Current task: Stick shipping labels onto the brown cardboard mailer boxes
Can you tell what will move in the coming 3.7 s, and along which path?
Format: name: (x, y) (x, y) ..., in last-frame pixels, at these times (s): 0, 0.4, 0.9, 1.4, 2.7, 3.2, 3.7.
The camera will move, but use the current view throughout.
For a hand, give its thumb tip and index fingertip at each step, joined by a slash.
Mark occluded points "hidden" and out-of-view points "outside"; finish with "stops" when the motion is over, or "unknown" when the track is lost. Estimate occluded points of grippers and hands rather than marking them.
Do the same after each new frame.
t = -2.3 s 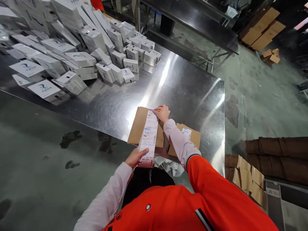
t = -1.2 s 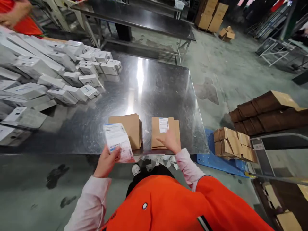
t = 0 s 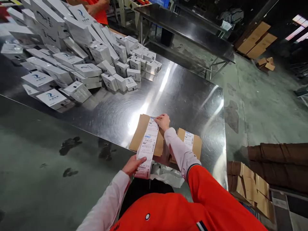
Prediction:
strip of shipping labels: (147, 149) (132, 153) hidden hidden (146, 148) (149, 148) (154, 148)
flat brown cardboard mailer: (145, 135) (145, 135) (153, 137) (187, 144) (188, 146) (188, 146) hidden
flat brown cardboard mailer: hidden hidden hidden (148, 133) (148, 133) (149, 135) (186, 149)
left hand: (149, 159)/(147, 158) (134, 150)/(135, 154) unknown
right hand: (156, 119)/(158, 115) (144, 137)/(145, 126) (155, 145)/(161, 137) (188, 150)/(194, 142) (152, 119)/(154, 115) (151, 146)/(154, 138) (182, 151)/(186, 146)

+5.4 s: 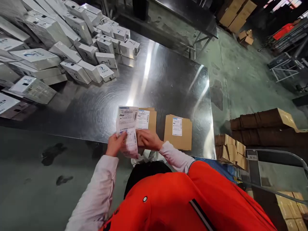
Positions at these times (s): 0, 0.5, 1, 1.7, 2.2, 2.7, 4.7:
strip of shipping labels: (128, 130) (137, 128) (149, 149) (141, 139) (123, 134) (130, 122) (131, 130)
flat brown cardboard mailer: (146, 125) (172, 128) (180, 131) (180, 131) (180, 131) hidden hidden
flat brown cardboard mailer: hidden (140, 123) (140, 123) (140, 123) (142, 124) (168, 123) (185, 134)
flat brown cardboard mailer: hidden hidden hidden hidden hidden (147, 124) (140, 124)
left hand: (127, 132)/(126, 134) (138, 133)/(135, 131) (152, 144)/(147, 144) (146, 146)/(144, 144) (122, 135)/(123, 137) (135, 131)/(134, 130) (129, 125)/(128, 125)
right hand: (142, 135)/(140, 129) (178, 130)/(180, 124) (148, 143)/(148, 139) (141, 107)/(142, 107) (139, 141)/(135, 136) (182, 128)/(184, 122) (148, 130)/(152, 123)

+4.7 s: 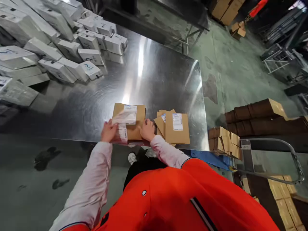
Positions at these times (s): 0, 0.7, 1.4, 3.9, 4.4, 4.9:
strip of shipping labels: (121, 127) (167, 122) (160, 135) (159, 128) (147, 115) (126, 147)
flat brown cardboard mailer: (130, 121) (179, 122) (176, 118) hidden hidden hidden
stack of labeled cardboard mailers: hidden hidden hidden (176, 113) (156, 72) (156, 44)
left hand: (118, 122)/(117, 123) (168, 112)/(167, 114) (161, 142)/(156, 141) (162, 113)/(162, 117) (147, 104)/(146, 108) (126, 135)/(125, 141)
right hand: (139, 126)/(144, 120) (179, 115)/(179, 113) (161, 132)/(160, 130) (175, 119)/(175, 120) (158, 74)/(165, 74) (131, 147)/(125, 141)

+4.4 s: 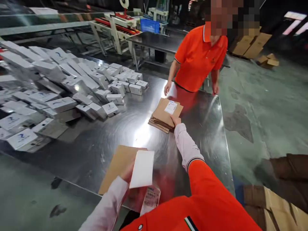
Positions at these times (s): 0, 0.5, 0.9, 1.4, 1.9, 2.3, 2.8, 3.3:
strip of shipping labels: (143, 171) (104, 221) (101, 209) (119, 198) (127, 182) (104, 229) (111, 178) (116, 191)
stack of labeled cardboard mailers: (166, 115) (165, 92) stops
flat brown cardboard mailer: (121, 167) (121, 167) (121, 167) (121, 167) (121, 167) (121, 167) (127, 168) (160, 158)
left hand: (147, 155)/(145, 159) (109, 202)/(108, 207) (94, 215)/(100, 207) (121, 196)/(122, 190) (122, 203)/(125, 194) outside (118, 168)/(117, 169) unknown
right hand: (170, 114)/(178, 114) (112, 221)/(108, 208) (98, 213)/(102, 211) (121, 179)/(121, 179) (136, 149)/(138, 148) (123, 167)/(126, 155) (138, 180)/(146, 169) (128, 190)/(133, 184)

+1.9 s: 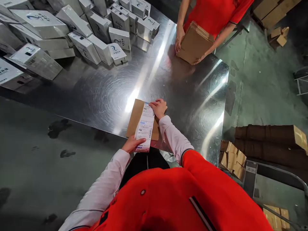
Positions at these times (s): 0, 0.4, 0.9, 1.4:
strip of shipping labels: (145, 128) (133, 155) (134, 123) (143, 132)
flat brown cardboard mailer: (142, 120) (142, 120) (148, 117) (180, 111)
left hand: (148, 140)/(145, 137) (136, 162)/(132, 162) (141, 116)/(137, 117) unknown
right hand: (149, 104)/(150, 104) (139, 117)/(140, 108) (155, 128)/(160, 121) (154, 131)/(154, 129)

